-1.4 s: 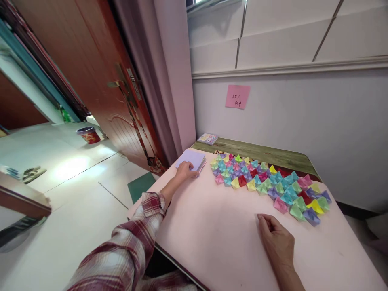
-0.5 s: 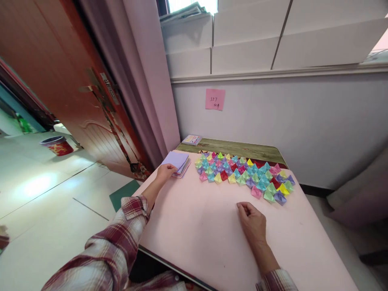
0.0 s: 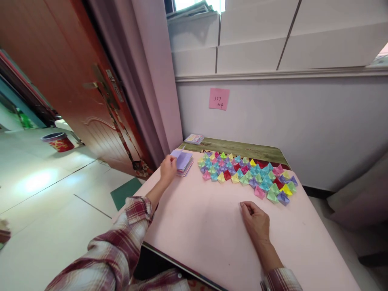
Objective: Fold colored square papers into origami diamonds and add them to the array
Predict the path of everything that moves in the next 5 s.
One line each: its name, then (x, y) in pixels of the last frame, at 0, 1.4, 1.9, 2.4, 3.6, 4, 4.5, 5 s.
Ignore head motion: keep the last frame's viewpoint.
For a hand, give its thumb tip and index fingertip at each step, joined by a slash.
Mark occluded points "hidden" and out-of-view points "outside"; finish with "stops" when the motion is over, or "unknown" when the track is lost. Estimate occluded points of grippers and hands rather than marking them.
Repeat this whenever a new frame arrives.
lavender origami paper: (179, 158) (229, 209) (233, 205) (230, 207) (227, 203) (227, 205) stops
left hand: (177, 161)/(178, 163) (217, 213)/(222, 213) (222, 207)/(227, 206) (221, 206)/(225, 206) (222, 201)/(224, 198) (221, 198)/(220, 193) (222, 200)/(221, 197) (214, 199)/(219, 200)
right hand: (243, 204)/(242, 207) (240, 221)/(233, 214) (242, 211)/(239, 207) (239, 210)/(235, 200) (238, 204)/(246, 192) (242, 204)/(250, 192) (238, 206)/(243, 195) (248, 204)/(241, 204)

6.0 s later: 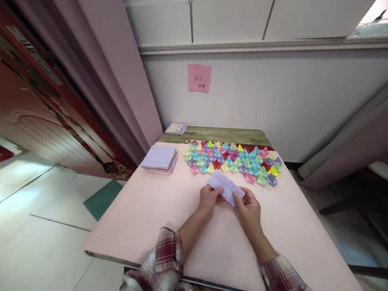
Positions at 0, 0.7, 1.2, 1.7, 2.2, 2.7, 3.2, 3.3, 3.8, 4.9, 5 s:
lavender origami paper: (226, 188) (221, 188) (218, 183) (219, 193) (224, 193) (230, 189) (233, 186) (234, 186) (227, 186) (220, 189) (220, 190)
left hand: (224, 187)/(223, 186) (222, 189)/(220, 187) (219, 189)/(218, 186) (219, 188)/(219, 187) (218, 187)/(218, 180) (225, 198)/(226, 192) (224, 194)/(222, 188) (225, 194)/(220, 183) (221, 189)/(217, 189) (222, 188)/(222, 189) (222, 188)/(223, 190)
right hand: (236, 193)/(237, 189) (235, 196)/(235, 186) (228, 199)/(228, 197) (238, 197)/(232, 189) (230, 202)/(226, 197) (231, 200)/(230, 193) (232, 195)/(235, 196) (231, 194)/(236, 193) (237, 194)/(243, 182) (233, 194)/(231, 195) (232, 194)/(230, 196)

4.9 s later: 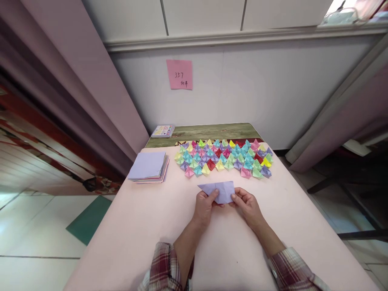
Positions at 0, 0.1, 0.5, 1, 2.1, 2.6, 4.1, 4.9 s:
lavender origami paper: (219, 192) (219, 192) (222, 196) (218, 191) (223, 199) (222, 199) (231, 199) (226, 195)
left hand: (220, 190)/(221, 191) (220, 190)/(222, 191) (225, 196)/(228, 193) (222, 193)/(220, 191) (222, 198)/(224, 198) (221, 197)/(223, 197) (225, 206)/(230, 187) (232, 201)/(236, 211)
right hand: (232, 195)/(230, 195) (232, 195)/(230, 196) (232, 196)/(231, 194) (233, 195)/(230, 187) (227, 203)/(226, 203) (227, 204)/(226, 203) (230, 194)/(227, 194) (230, 196)/(231, 201)

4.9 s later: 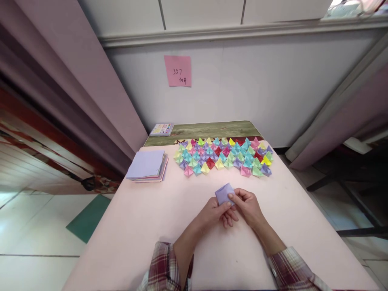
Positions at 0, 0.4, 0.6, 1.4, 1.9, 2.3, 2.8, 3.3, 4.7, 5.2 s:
left hand: (231, 201)/(235, 211) (225, 194)/(227, 195) (223, 193)/(226, 194) (223, 192)/(227, 194) (223, 193)/(227, 195) (227, 197)/(229, 195) (228, 198)/(226, 197) (226, 198)/(224, 197) (230, 200)/(230, 197) (229, 199)/(225, 195)
right hand: (230, 195)/(230, 200) (227, 197)/(228, 186) (228, 197)/(230, 182) (229, 198)/(229, 196) (228, 198)/(229, 198) (227, 199)/(225, 189) (229, 197)/(225, 194) (229, 197)/(229, 192) (228, 197)/(228, 190) (231, 193)/(231, 193)

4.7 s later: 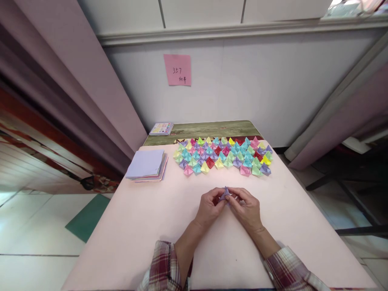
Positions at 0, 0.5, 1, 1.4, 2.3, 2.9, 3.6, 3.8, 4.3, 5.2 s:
left hand: (229, 199)/(230, 196) (228, 198)/(224, 194) (222, 191)/(220, 193) (223, 192)/(223, 197) (220, 188)/(223, 195) (232, 199)/(227, 199) (231, 200)/(228, 198) (232, 201)/(228, 198) (231, 202)/(229, 198) (228, 199)/(227, 196)
right hand: (228, 196)/(227, 189) (231, 192)/(231, 192) (226, 193)/(226, 196) (226, 193)/(226, 194) (233, 188)/(230, 191) (233, 190)/(229, 190) (233, 189)/(229, 191) (233, 189)/(229, 190) (234, 190)/(230, 189) (230, 194)/(226, 192)

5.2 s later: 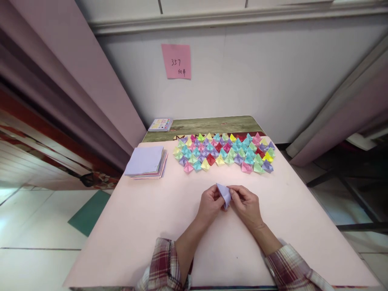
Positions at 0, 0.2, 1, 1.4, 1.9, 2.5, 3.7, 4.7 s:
left hand: (230, 197)/(229, 193) (226, 195)/(227, 196) (222, 192)/(225, 187) (220, 190)/(222, 187) (227, 193)/(223, 189) (225, 190)/(222, 185) (221, 188)/(219, 192) (226, 192)/(223, 187)

